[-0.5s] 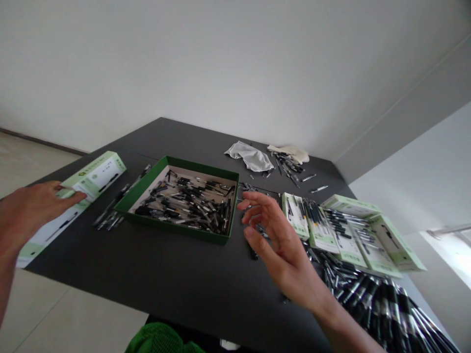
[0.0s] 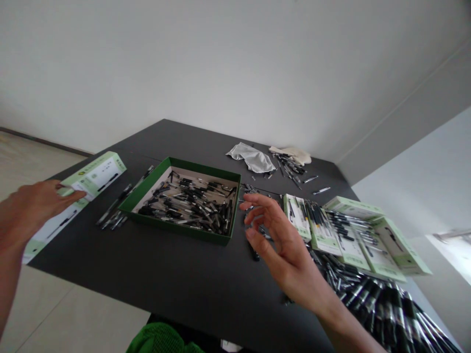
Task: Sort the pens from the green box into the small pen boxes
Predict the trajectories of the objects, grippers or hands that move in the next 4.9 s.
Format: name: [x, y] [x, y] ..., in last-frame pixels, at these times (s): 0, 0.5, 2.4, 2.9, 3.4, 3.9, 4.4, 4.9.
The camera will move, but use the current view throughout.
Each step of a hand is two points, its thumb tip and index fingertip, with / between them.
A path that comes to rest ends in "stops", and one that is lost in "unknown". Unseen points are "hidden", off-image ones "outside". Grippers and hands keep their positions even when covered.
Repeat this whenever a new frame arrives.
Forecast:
light green and white pen box: hidden [23, 234] hidden hidden [62, 227] [62, 227] [62, 227] hidden
right hand: [250, 228]/[245, 198] [272, 219]/[265, 195] [282, 224]/[271, 227] [281, 225]/[270, 227] [284, 224]/[273, 225] [284, 223]/[274, 221] [258, 238]/[263, 234] [280, 225]/[278, 228]

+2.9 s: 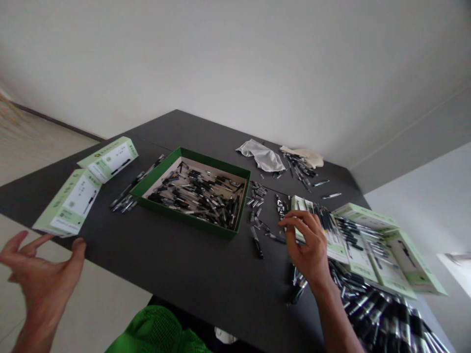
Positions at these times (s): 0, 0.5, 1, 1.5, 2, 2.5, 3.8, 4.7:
right hand: [291, 225]/[279, 226] [293, 225]/[282, 224] [294, 224]/[283, 221] [263, 236]/[269, 232] [288, 225]/[285, 228] [266, 265]/[262, 253] [312, 210]/[300, 204] [352, 238]/[344, 235]

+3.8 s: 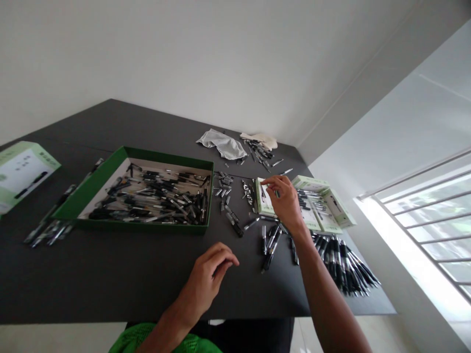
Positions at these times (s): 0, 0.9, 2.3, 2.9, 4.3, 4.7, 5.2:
black and clear pen barrel: hidden hidden [234, 239] [234, 245] [135, 267] [217, 255] [224, 268]
thin pen ink refill: hidden hidden [266, 210] [267, 194] [160, 252] [264, 243] [260, 247]
right hand: [270, 188]/[261, 185] [302, 203]/[297, 202] [266, 215]/[259, 210] [265, 204]/[264, 206] [196, 274]/[186, 267] [277, 237]/[263, 252] [278, 234]/[265, 251]

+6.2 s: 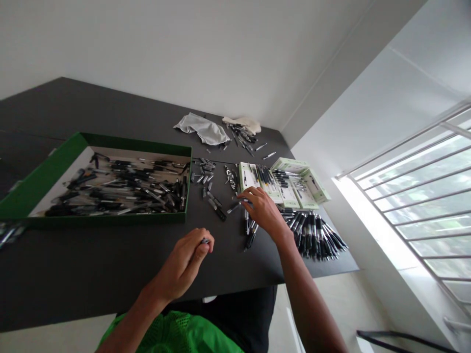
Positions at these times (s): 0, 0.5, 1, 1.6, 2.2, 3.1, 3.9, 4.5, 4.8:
black and clear pen barrel: [205, 241] [205, 236] [209, 224] [208, 228] [207, 229] [207, 234] [201, 224] [206, 226] [207, 226]
small silver pen tip: hidden hidden [225, 210] [215, 224] [216, 224] hidden [210, 220] [214, 222] [215, 222]
left hand: [208, 241]/[209, 256] [210, 235]/[213, 245] [210, 228]/[214, 224] [211, 231]/[215, 226] [210, 231]/[214, 227] [211, 233]/[215, 231] [202, 229]/[207, 222] [206, 230]/[212, 224] [206, 231]/[212, 224]
right hand: [242, 201]/[235, 198] [235, 193]/[237, 193] [225, 211]/[221, 210] [214, 227]/[211, 225] [212, 228]/[214, 226] [210, 228]/[219, 237] [239, 207]/[233, 202] [237, 185]/[235, 182] [228, 179]/[225, 179]

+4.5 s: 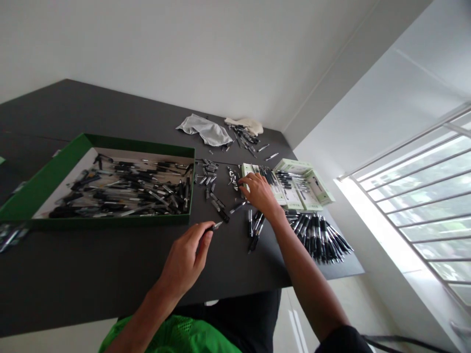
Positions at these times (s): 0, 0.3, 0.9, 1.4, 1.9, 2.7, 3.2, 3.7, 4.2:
black and clear pen barrel: [211, 228] [212, 228] [212, 228] [212, 230] [203, 222] [205, 222] [198, 225] outside [25, 172]
small silver pen tip: [219, 225] [220, 224] [219, 225] [220, 226] [209, 217] hidden hidden hidden hidden
clear pen cap with black clip: hidden hidden hidden hidden [220, 183] [217, 209] [204, 217] outside [43, 155]
left hand: [211, 232]/[216, 226] [211, 233]/[216, 226] [212, 234]/[216, 228] [213, 234]/[217, 229] [204, 227]/[209, 222] [204, 227]/[209, 223] [200, 230]/[205, 222] outside [63, 216]/[86, 206]
right hand: [241, 187]/[238, 184] [232, 181]/[229, 180] [276, 193]/[266, 194] [231, 190]/[224, 188] [220, 188]/[215, 184] [218, 210]/[217, 205] [205, 221]/[198, 211] [220, 218]/[213, 207] [234, 209]/[225, 213]

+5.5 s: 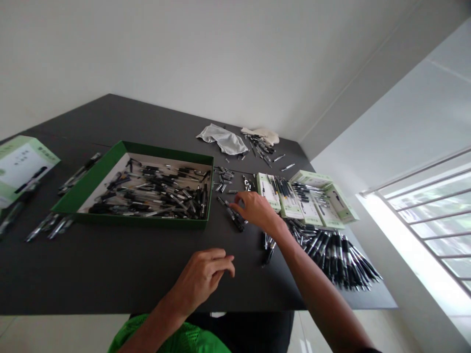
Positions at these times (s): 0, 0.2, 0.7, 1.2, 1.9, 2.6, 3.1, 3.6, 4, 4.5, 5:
left hand: [230, 258]/[233, 278] [226, 255]/[234, 264] [223, 250]/[238, 245] [224, 250]/[237, 246] [225, 251]/[236, 246] stops
right hand: [231, 204]/[235, 202] [232, 210]/[236, 209] [286, 182]/[283, 182] [282, 194]/[284, 196] [289, 198]/[291, 196] [295, 194]/[296, 201] [290, 193]/[292, 199] [291, 192]/[291, 191] [285, 185]/[284, 186] [270, 185]/[272, 185] [271, 186]/[273, 186]

